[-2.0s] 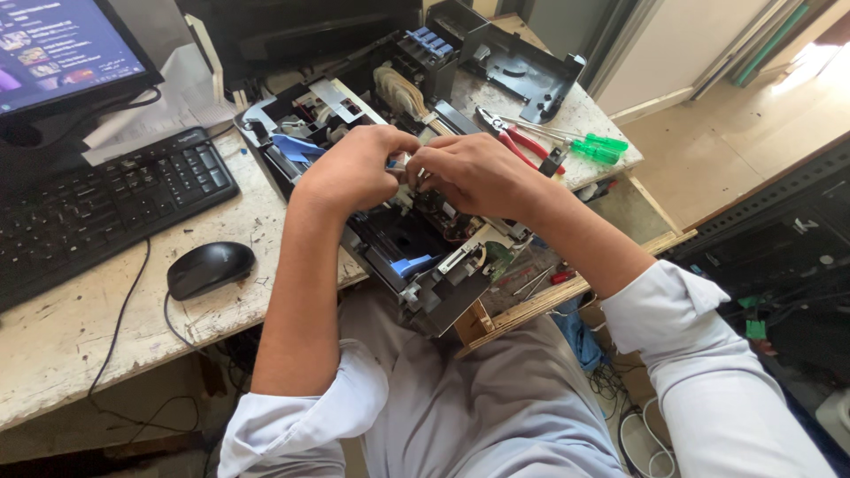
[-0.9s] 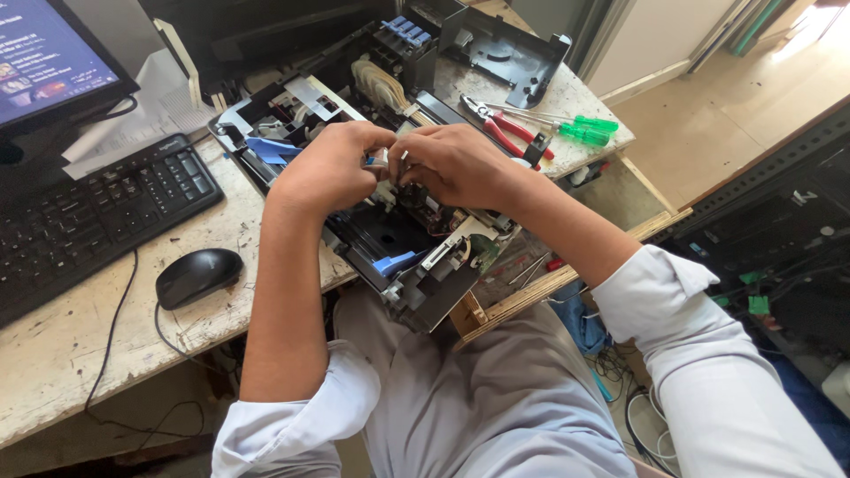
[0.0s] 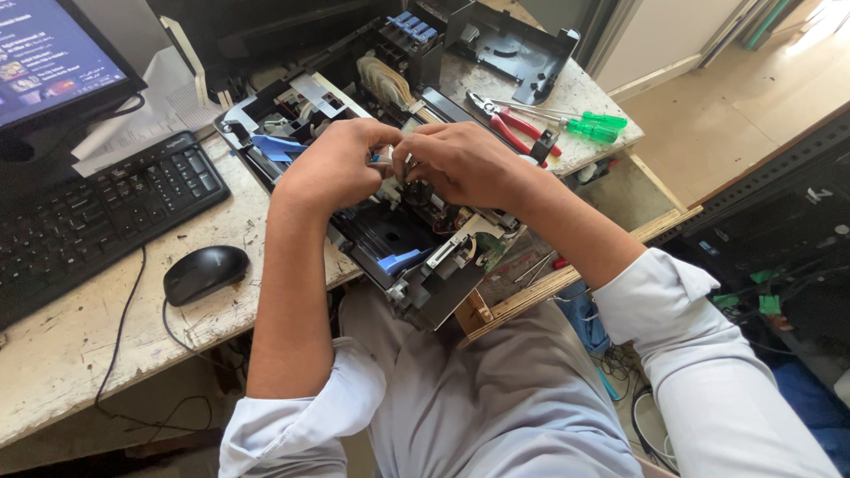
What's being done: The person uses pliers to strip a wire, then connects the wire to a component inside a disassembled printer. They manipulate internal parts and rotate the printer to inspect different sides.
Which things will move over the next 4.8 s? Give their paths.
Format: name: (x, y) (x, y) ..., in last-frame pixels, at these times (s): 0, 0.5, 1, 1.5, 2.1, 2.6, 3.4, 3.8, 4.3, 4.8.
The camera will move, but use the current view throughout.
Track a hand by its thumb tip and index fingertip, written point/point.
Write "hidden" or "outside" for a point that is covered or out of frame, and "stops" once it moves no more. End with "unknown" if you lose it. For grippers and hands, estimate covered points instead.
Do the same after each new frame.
metal tweezers: (405, 163) (407, 163) (408, 159) (407, 162) (405, 157) (407, 155) (407, 145) (408, 149) (403, 153) (404, 158)
left hand: (386, 173)/(404, 139) (384, 174)/(404, 140) (384, 174)/(401, 146) (380, 176)/(401, 145) (385, 175)/(400, 144) (383, 176)/(404, 148) (386, 180)/(401, 154) stops
right hand: (414, 176)/(398, 162) (414, 177)/(401, 165) (413, 172)/(404, 161) (413, 174)/(401, 162) (414, 173)/(402, 158) (408, 174)/(405, 148) (403, 174)/(405, 144) (402, 177)/(400, 148) (401, 178)/(396, 152) (403, 181)/(396, 157)

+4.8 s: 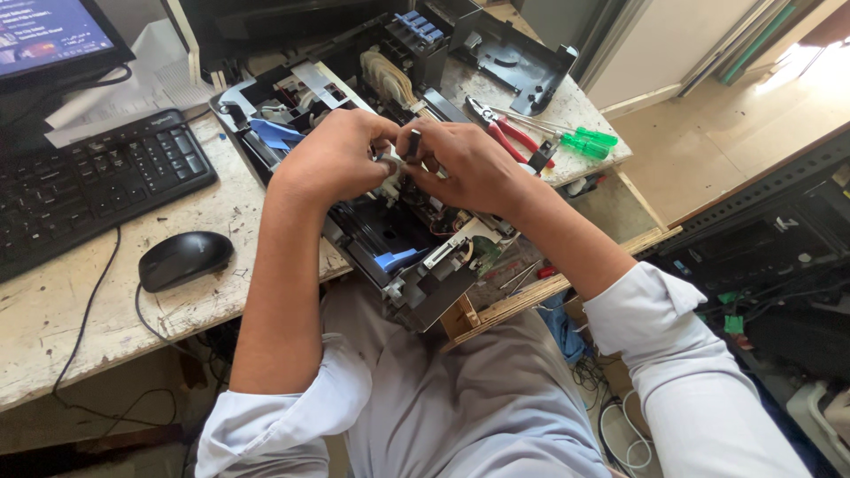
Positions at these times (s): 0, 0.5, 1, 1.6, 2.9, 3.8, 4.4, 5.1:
metal tweezers: (412, 147) (413, 149) (417, 145) (418, 134) (418, 163) stops
left hand: (383, 169)/(403, 145) (383, 169)/(401, 145) (392, 170)/(404, 142) (399, 176)/(404, 156) (391, 166)/(399, 152) stops
right hand: (408, 171)/(404, 146) (409, 174)/(406, 148) (410, 174)/(409, 152) (409, 159)/(416, 144) (411, 183)/(412, 171) stops

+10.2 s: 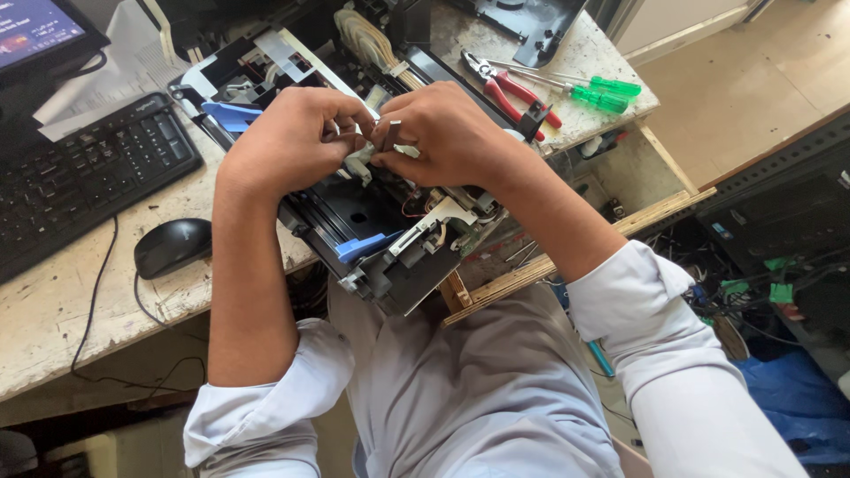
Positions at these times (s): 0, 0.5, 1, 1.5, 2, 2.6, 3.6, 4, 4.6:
metal tweezers: (388, 138) (386, 137) (374, 146) (369, 149) (369, 150) (368, 150) (385, 137) (402, 131) (405, 127)
left hand: (351, 144)/(371, 131) (349, 144)/(368, 129) (344, 144)/(368, 125) (342, 147)/(360, 132) (337, 152)/(362, 130) (340, 151)/(361, 135) (338, 137)/(352, 122) (320, 129)/(337, 117) (334, 122)/(329, 114)
right hand: (377, 164)/(382, 150) (378, 161)/(381, 148) (375, 166)/(364, 158) (372, 170)/(356, 157) (371, 171)/(360, 160) (365, 172)/(355, 163) (369, 164)/(370, 140) (379, 155)/(390, 135) (380, 150)/(388, 128)

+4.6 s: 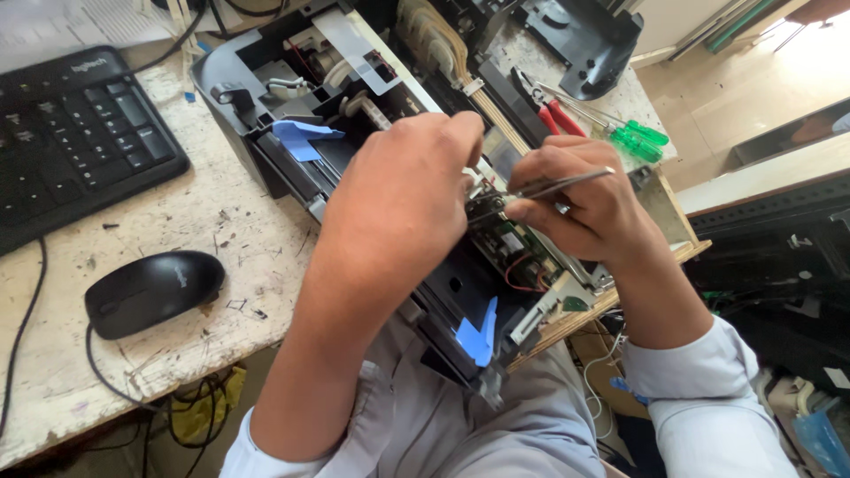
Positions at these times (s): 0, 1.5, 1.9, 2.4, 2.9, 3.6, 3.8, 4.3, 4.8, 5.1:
metal tweezers: (545, 190) outside (657, 310) hidden hidden hidden hidden hidden hidden hidden
left hand: (466, 174)/(460, 163) (442, 212)/(435, 189) (452, 198)/(442, 178) (452, 187)/(436, 166) (480, 171)/(459, 152) (533, 164)/(500, 142) (541, 160)/(507, 135) (538, 149)/(505, 120) (554, 161)/(515, 143) (539, 164)/(503, 166)
right hand: (504, 210)/(518, 185) outside (642, 302)/(654, 299) (587, 244)/(581, 236) (591, 262)/(581, 245) (597, 254)/(591, 239) (590, 252)/(591, 243) (597, 236)/(598, 211) (581, 250)/(575, 226) (586, 263)/(589, 253)

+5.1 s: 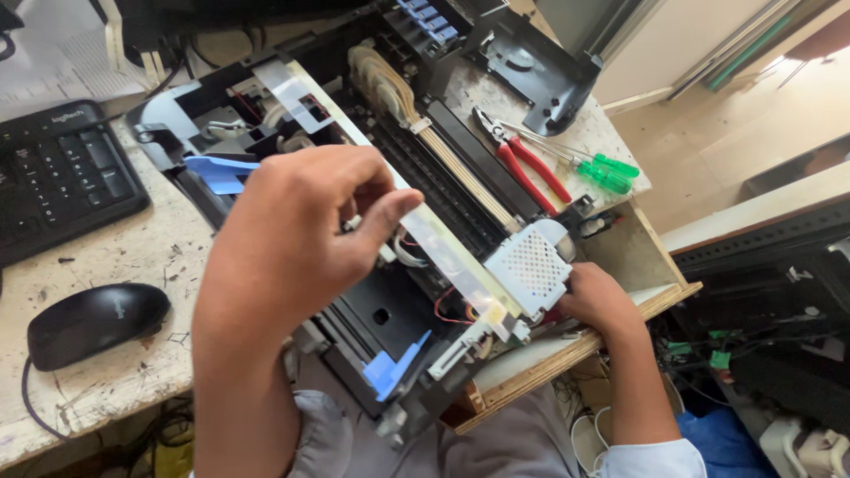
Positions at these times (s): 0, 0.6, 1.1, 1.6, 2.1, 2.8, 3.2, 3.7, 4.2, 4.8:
disassembled black printer: (398, 202) (398, 202) (398, 202) (398, 209) (385, 200) (390, 153) (390, 152) (396, 161) (430, 161) (394, 162)
left hand: (415, 200)/(383, 203) (397, 182)/(366, 180) (351, 156)/(337, 170) (380, 332)/(225, 262) (327, 351)/(234, 256) (301, 320)/(249, 248) (300, 316)/(238, 242) (227, 255)/(210, 195) (275, 162)/(277, 168) (134, 156)/(153, 173)
right hand: (556, 298)/(559, 287) (548, 289)/(545, 274) (551, 291)/(548, 277) (566, 235)/(527, 244) (563, 224)/(517, 225) (606, 201)/(588, 186) (608, 209)/(592, 182) (617, 180)/(565, 198) (610, 203)/(542, 208) (633, 189)/(558, 203)

